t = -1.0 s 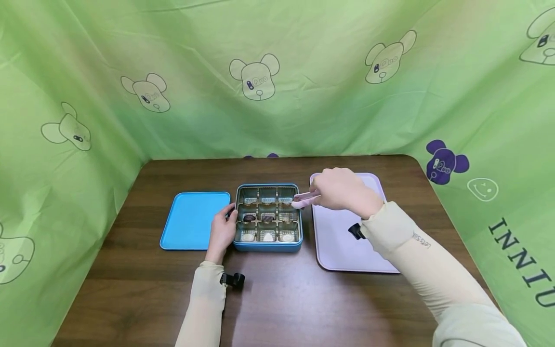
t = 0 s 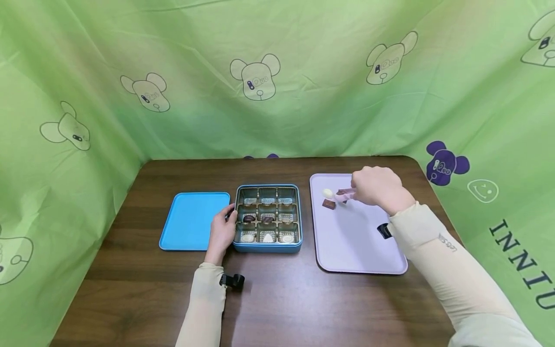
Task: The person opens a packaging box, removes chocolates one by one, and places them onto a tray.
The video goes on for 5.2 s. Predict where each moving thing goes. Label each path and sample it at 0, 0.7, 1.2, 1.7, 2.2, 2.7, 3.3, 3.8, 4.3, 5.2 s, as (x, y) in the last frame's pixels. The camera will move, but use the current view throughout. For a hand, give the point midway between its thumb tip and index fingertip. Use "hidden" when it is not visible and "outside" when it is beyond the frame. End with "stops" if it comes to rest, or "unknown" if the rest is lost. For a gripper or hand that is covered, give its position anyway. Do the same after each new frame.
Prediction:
pink plastic tongs: (346, 195) (348, 203) (348, 199) (337, 187) (313, 184) (287, 202) (276, 212) (270, 215) (266, 219) (264, 218)
brown rectangular chocolate: (340, 195) (343, 204) stops
right hand: (366, 195) (365, 204) (370, 200) (361, 191) (335, 187) (307, 203) (300, 213) (293, 212) (287, 214) (283, 218)

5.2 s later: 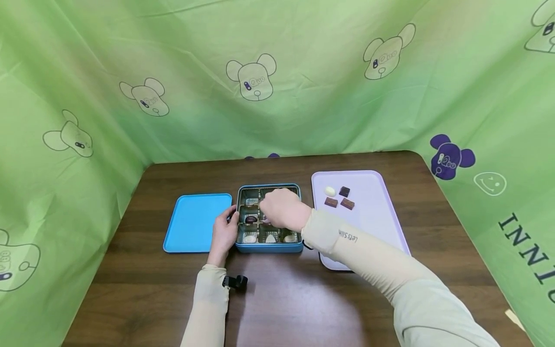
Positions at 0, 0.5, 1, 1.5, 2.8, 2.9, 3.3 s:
pink plastic tongs: (265, 218) (266, 218) (265, 217) (267, 217) (292, 195) (295, 194) (315, 190)
dark rectangular chocolate: hidden hidden hidden hidden (284, 196) (287, 194) (306, 190)
right hand: (284, 218) (283, 218) (283, 217) (285, 217) (314, 199) (318, 198) (340, 195)

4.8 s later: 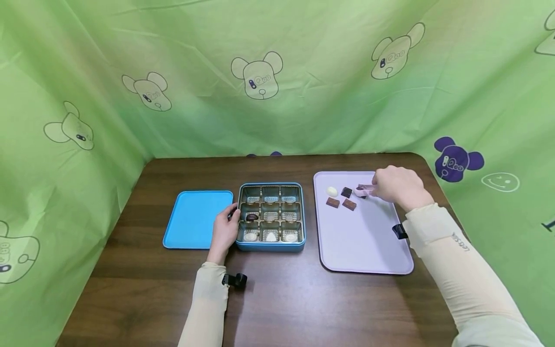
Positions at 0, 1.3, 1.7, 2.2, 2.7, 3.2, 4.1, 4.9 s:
pink plastic tongs: (366, 190) (330, 181) (300, 191) (265, 209) (255, 214) (251, 218) (247, 221) hidden
right hand: (386, 191) (355, 186) (321, 195) (286, 209) (278, 214) (267, 214) (260, 215) (259, 216)

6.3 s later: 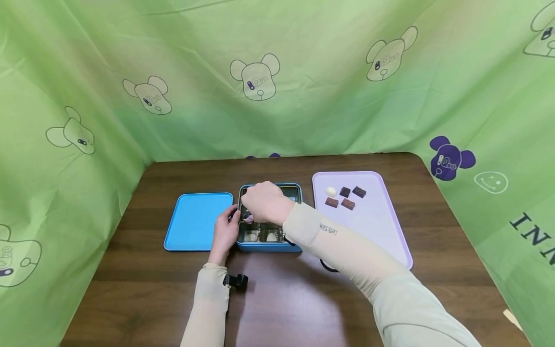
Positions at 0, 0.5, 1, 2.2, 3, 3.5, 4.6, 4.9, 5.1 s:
pink plastic tongs: (249, 217) (251, 212) (262, 203) (300, 192) (330, 191) (351, 193) (371, 202) stops
dark oval chocolate: hidden (249, 211) (258, 203) (295, 192) (323, 191) (343, 192) (363, 203) stops
right hand: (265, 214) (274, 208) (288, 202) (325, 195) (353, 196) (374, 195) (393, 205) stops

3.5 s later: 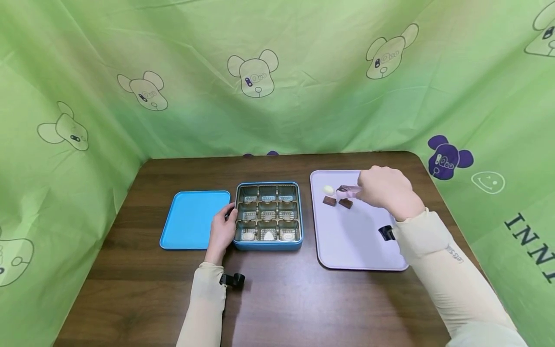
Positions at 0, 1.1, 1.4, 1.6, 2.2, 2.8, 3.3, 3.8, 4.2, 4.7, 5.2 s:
pink plastic tongs: (349, 192) (370, 201) (369, 202) (369, 202) (370, 198) (340, 193) (315, 210) (304, 223) (297, 230) (290, 232) (286, 233)
dark oval chocolate: (342, 191) (361, 202) stops
right hand: (373, 194) (391, 204) (390, 205) (390, 205) (388, 200) (362, 200) (338, 213) (325, 226) (322, 231) (315, 227) (307, 232)

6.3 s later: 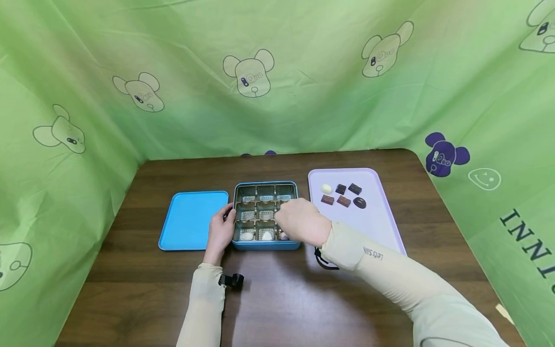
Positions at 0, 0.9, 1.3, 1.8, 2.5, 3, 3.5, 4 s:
pink plastic tongs: (284, 235) (282, 235) (283, 235) (283, 234) (284, 234) (286, 231) (294, 218) (319, 203)
white oval chocolate: hidden hidden hidden hidden (284, 236) (284, 232) (287, 221) (309, 204)
right hand: (301, 232) (301, 230) (301, 230) (301, 230) (301, 231) (307, 228) (320, 219) (344, 206)

